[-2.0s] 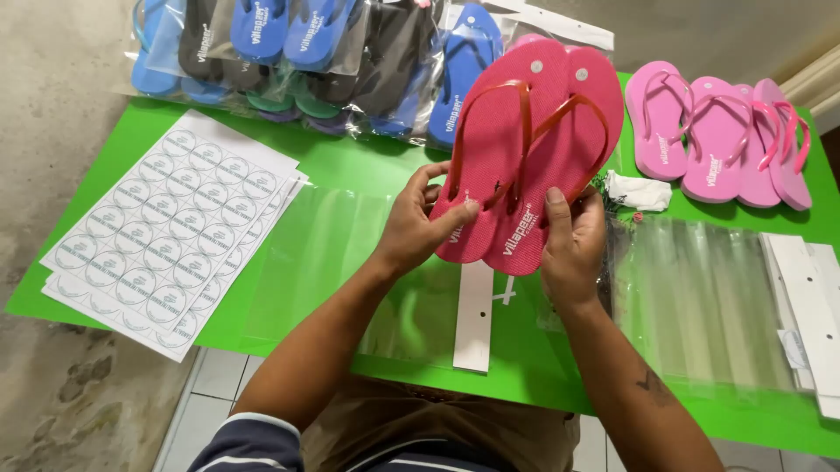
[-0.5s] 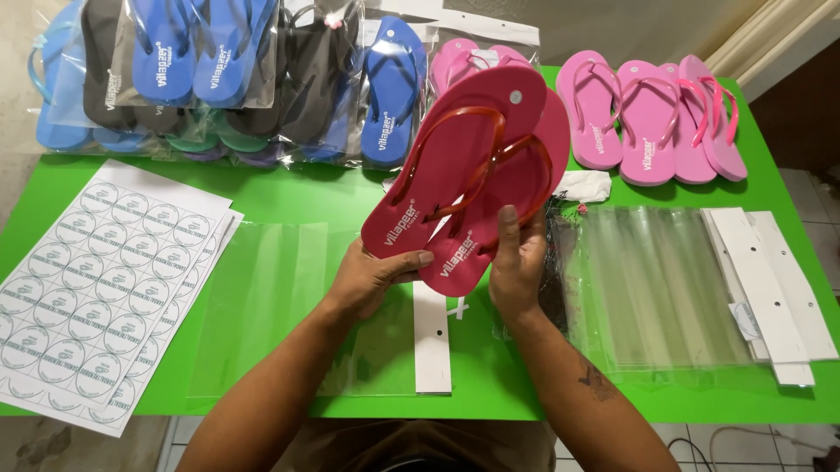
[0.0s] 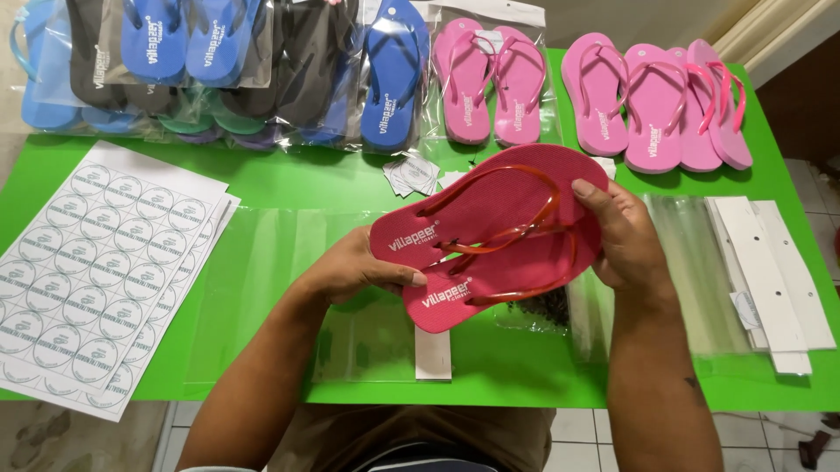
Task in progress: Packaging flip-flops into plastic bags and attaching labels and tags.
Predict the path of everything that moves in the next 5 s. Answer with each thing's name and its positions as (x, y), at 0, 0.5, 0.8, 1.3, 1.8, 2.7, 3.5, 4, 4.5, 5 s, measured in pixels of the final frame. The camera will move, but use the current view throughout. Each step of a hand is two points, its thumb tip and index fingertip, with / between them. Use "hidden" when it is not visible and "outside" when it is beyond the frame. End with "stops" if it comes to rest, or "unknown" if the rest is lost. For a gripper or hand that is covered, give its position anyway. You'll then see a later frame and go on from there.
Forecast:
pair of red flip-flops: (492, 233) (548, 200) (610, 162) (604, 165) (588, 189) (537, 266) (542, 291) (465, 308) (426, 303) (393, 280)
clear plastic bag with white header: (322, 295) (322, 295) (322, 295) (325, 291) (312, 290) (310, 289) (321, 269) (341, 264) (336, 266) (360, 276)
left hand: (428, 284)/(430, 247) (408, 223)/(422, 221) (437, 277)/(457, 277) (433, 286)/(443, 276) (408, 264)/(417, 249) (398, 248)/(400, 215) (400, 238)/(415, 200) (437, 265)/(458, 232) (409, 325)/(414, 299) (439, 350)/(450, 318)
right hand: (576, 178)/(568, 187) (633, 183)/(628, 173) (700, 182)/(689, 177) (697, 180)/(683, 174) (686, 202)/(678, 195) (620, 283)/(620, 286) (621, 274)/(615, 273) (532, 315)/(529, 300) (500, 337)/(492, 294) (462, 324)/(457, 295)

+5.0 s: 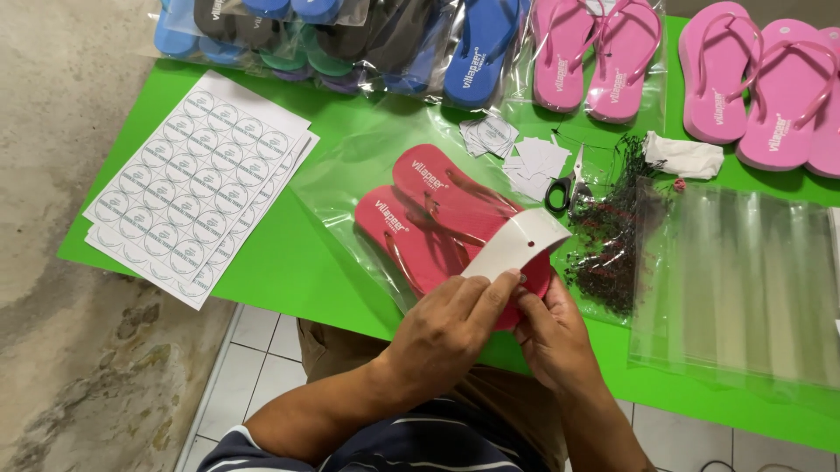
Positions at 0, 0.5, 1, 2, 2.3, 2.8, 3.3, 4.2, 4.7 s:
pair of red flip-flops: (455, 233) (436, 218) (425, 204) (436, 202) (431, 202) (427, 201) (424, 193) (425, 188) (387, 200)
clear plastic bag with white header: (427, 220) (443, 227) (442, 222) (456, 210) (452, 210) (451, 211) (448, 201) (449, 197) (408, 209)
left hand: (494, 299)/(512, 270) (523, 329)/(544, 304) (464, 209)/(418, 160) (361, 172)/(338, 169) (354, 163)/(339, 170) (331, 167)/(329, 169) (326, 166)/(325, 171) (342, 164)/(325, 182) (335, 197)/(311, 166)
right hand: (517, 288)/(517, 260) (486, 260)/(502, 257) (455, 235)/(458, 207) (501, 207)/(508, 213) (504, 208)/(513, 201) (506, 260)/(504, 243) (501, 254)/(505, 228) (492, 254)/(498, 223) (522, 207)/(511, 216)

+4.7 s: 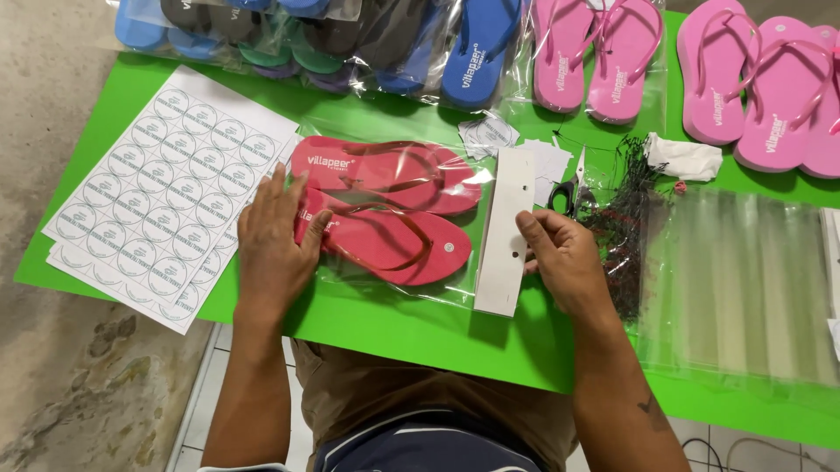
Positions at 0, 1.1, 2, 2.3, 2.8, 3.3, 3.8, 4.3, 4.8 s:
pair of red flip-flops: (382, 207) (397, 224) stops
small paper label with round logo: hidden hidden hidden hidden hidden (515, 140) (613, 176) (619, 189) (598, 190)
left hand: (331, 211)/(302, 176) (445, 160)/(450, 135) (497, 150)/(484, 154) (498, 153)/(485, 152) (503, 152)/(490, 146) (498, 150)/(490, 149) (577, 189)/(580, 178) (597, 194)/(593, 144) (582, 168)/(582, 131)
right hand: (527, 216)/(515, 224) (630, 178)/(618, 204) (631, 181)/(622, 207) (627, 182)/(619, 208) (624, 183)/(618, 210) (624, 183)/(616, 211) (654, 177)/(596, 203) (620, 185)/(613, 210) (595, 209)/(589, 216)

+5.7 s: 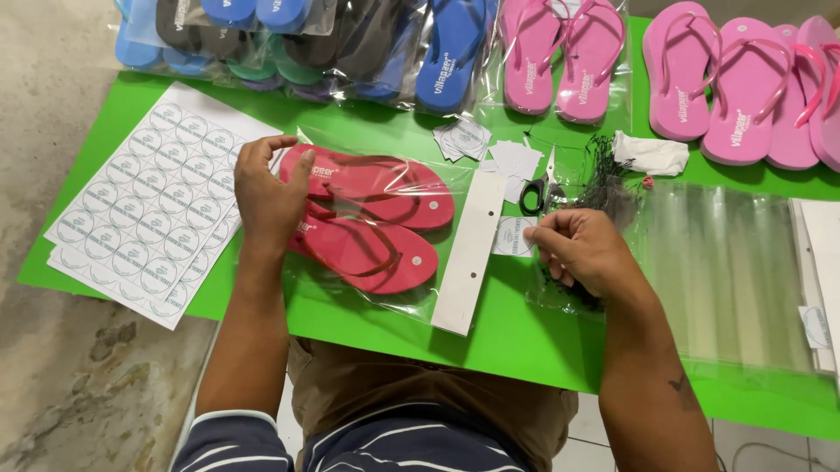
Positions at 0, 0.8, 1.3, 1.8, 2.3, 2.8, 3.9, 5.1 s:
pair of red flip-flops: (361, 216) (361, 220) (358, 221) (367, 245) (376, 250) (376, 259) (408, 290) (412, 285)
clear plastic bag with white header: (383, 229) (388, 227) (388, 233) (392, 246) (400, 251) (399, 252) (413, 273) (415, 270)
small paper label with round logo: (514, 236) (420, 230) (420, 231) (429, 236) (431, 231) (427, 238) (418, 224) (416, 219)
left hand: (308, 153)/(295, 143) (297, 167)/(284, 163) (243, 217)/(240, 203) (269, 307)/(248, 263) (346, 213)/(326, 169) (446, 168)/(432, 169) (388, 165)/(380, 172) (363, 163)/(350, 149)
right hand: (533, 233)/(537, 246) (438, 226)/(453, 230) (499, 210)/(497, 229) (486, 218)/(496, 238) (482, 205)/(492, 214) (481, 202)/(494, 203) (499, 179)/(503, 195) (501, 183)/(519, 163)

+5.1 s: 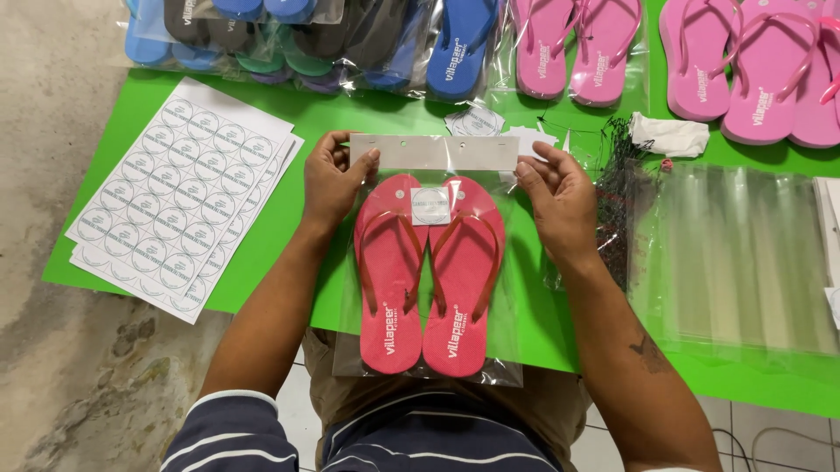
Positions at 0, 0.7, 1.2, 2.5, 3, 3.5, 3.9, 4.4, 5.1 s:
pair of red flip-flops: (427, 273) (434, 273) (434, 273) (434, 273) (428, 269) (393, 286) (405, 270) (631, 47) (580, 24)
clear plastic bag with white header: (429, 258) (435, 257) (435, 257) (435, 257) (430, 254) (399, 270) (413, 250) (633, 44) (582, 18)
small paper label with round logo: (430, 206) (436, 208) (436, 208) (436, 208) (434, 203) (407, 218) (416, 195) outside outside
left hand: (376, 151)/(363, 138) (531, 129)/(509, 132) (542, 123)/(504, 138) (338, 181)/(335, 204) (370, 371)/(386, 354) (385, 351)/(378, 333) (394, 354)/(393, 343) (616, 124)/(607, 146) (588, 75)/(582, 102)
right hand: (518, 166)/(534, 146) (526, 386)/(508, 381) (519, 377)/(507, 396) (414, 428)/(407, 418) (467, 301)/(495, 249) (447, 334)/(465, 279) (543, 306)/(547, 277) (620, 314)/(624, 299) (607, 321)/(609, 310)

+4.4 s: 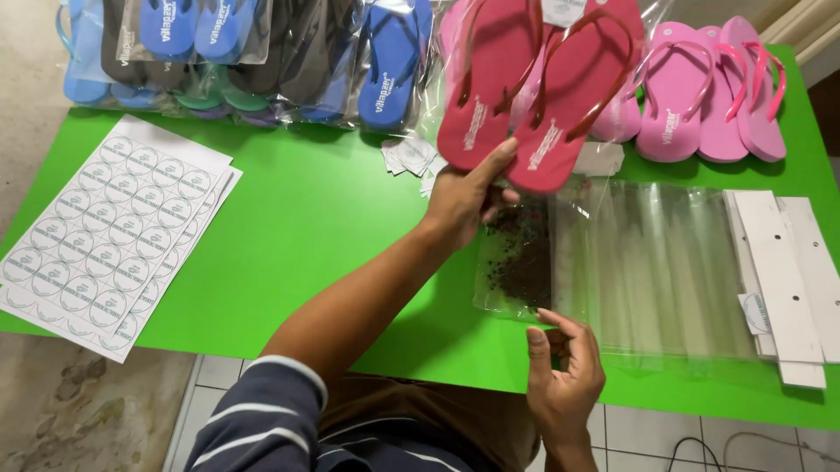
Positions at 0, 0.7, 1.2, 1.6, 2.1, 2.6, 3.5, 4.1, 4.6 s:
pair of red flip-flops: (535, 79) (499, 58) stops
clear plastic bag with white header: (538, 76) (501, 52) stops
small paper label with round logo: (563, 9) (509, 3) stops
left hand: (514, 151)/(512, 171) (498, 105)/(501, 129) (508, 120)/(508, 104) (516, 139)/(504, 92) (431, 268)/(402, 196) (447, 278)/(416, 194) (474, 249)/(459, 192) (476, 244)/(460, 197) (476, 242)/(459, 194)
right hand: (535, 331)/(541, 316) (523, 339)/(527, 328) (516, 338)/(522, 328) (513, 339)/(520, 330) (512, 338)/(518, 332) (503, 332)/(506, 329) (497, 327)/(504, 316) (645, 143)/(651, 144) (649, 139)/(690, 142)

